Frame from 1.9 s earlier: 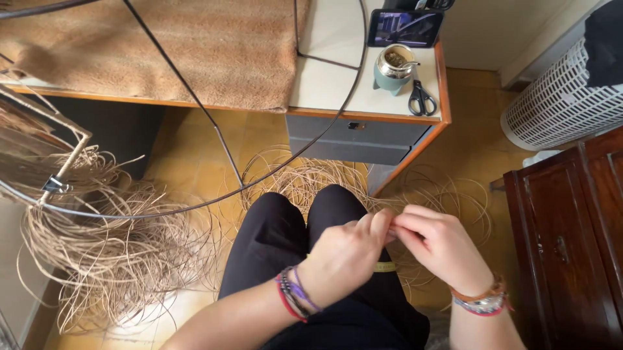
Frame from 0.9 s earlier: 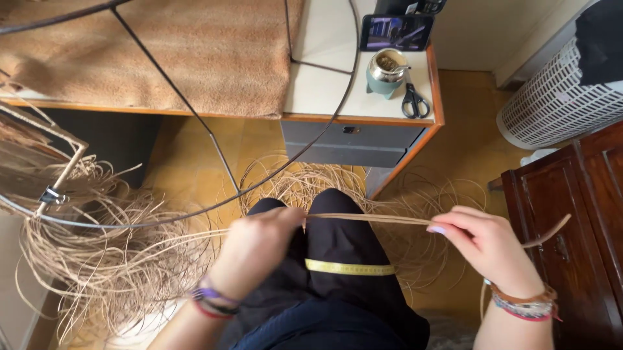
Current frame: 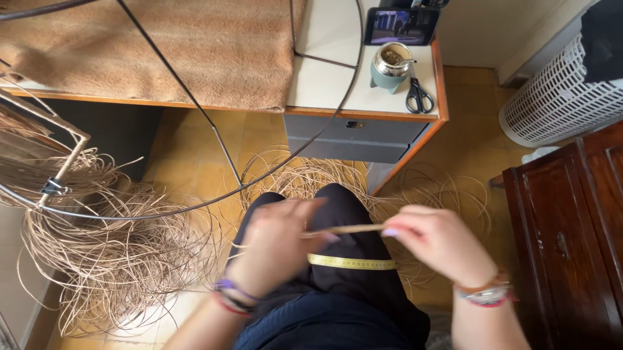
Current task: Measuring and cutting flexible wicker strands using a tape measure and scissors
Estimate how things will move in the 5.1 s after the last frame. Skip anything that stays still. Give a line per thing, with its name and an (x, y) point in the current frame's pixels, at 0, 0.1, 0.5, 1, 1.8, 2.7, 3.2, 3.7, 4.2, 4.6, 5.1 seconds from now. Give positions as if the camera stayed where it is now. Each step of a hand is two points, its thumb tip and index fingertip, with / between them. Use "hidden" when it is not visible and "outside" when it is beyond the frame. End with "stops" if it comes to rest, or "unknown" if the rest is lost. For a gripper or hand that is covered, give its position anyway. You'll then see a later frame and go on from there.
bunch of long tan wicker strands: (358, 228) (362, 234) (364, 231) (368, 201) (363, 198) (373, 206) (378, 215) (382, 205) (368, 210) (354, 222) (366, 225)
left hand: (336, 238)/(322, 202) (370, 258)/(366, 202) (372, 238)/(360, 229) (368, 215)/(380, 204) (353, 199)/(367, 182) (259, 179)/(270, 173) (354, 224)/(354, 221) (257, 215)/(250, 203) (305, 215)/(302, 217) (312, 237)/(294, 190) (345, 239)/(340, 224)
right hand: (388, 233)/(383, 232) (366, 238)/(366, 241) (372, 230)/(373, 231) (377, 203)/(367, 195) (379, 213)/(370, 224) (434, 220)/(422, 218) (398, 222)/(389, 217) (431, 221)/(423, 220) (411, 222)/(404, 224) (387, 227)/(384, 231) (389, 228)/(396, 233)

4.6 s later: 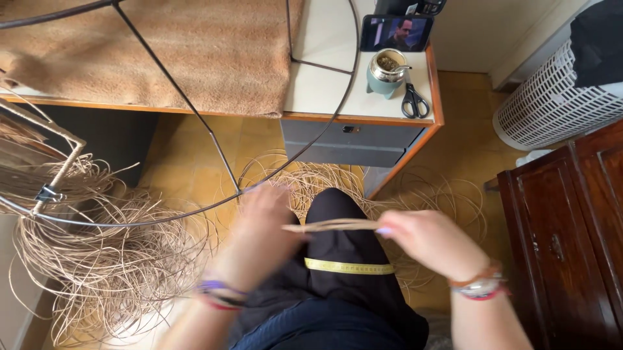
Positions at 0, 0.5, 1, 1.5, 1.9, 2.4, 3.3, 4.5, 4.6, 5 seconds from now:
bunch of long tan wicker strands: (350, 225) (363, 227) (365, 198) (363, 197) (364, 202) (377, 200) (361, 212) (366, 205) (365, 202) (369, 217)
left hand: (309, 240)/(290, 194) (343, 241)/(337, 227) (363, 208)/(373, 225) (372, 208)/(387, 193) (325, 168)/(342, 180) (295, 193)/(297, 223) (329, 240)/(315, 195) (307, 216)/(305, 217) (302, 215)/(299, 213) (368, 227)/(362, 223)
right hand: (384, 229)/(381, 233) (386, 230)/(393, 235) (380, 201)/(373, 195) (375, 195)/(357, 182) (375, 216)/(373, 218) (423, 218)/(415, 215) (400, 223)/(406, 229) (426, 214)/(408, 197) (425, 212)/(406, 193) (381, 217)/(373, 211)

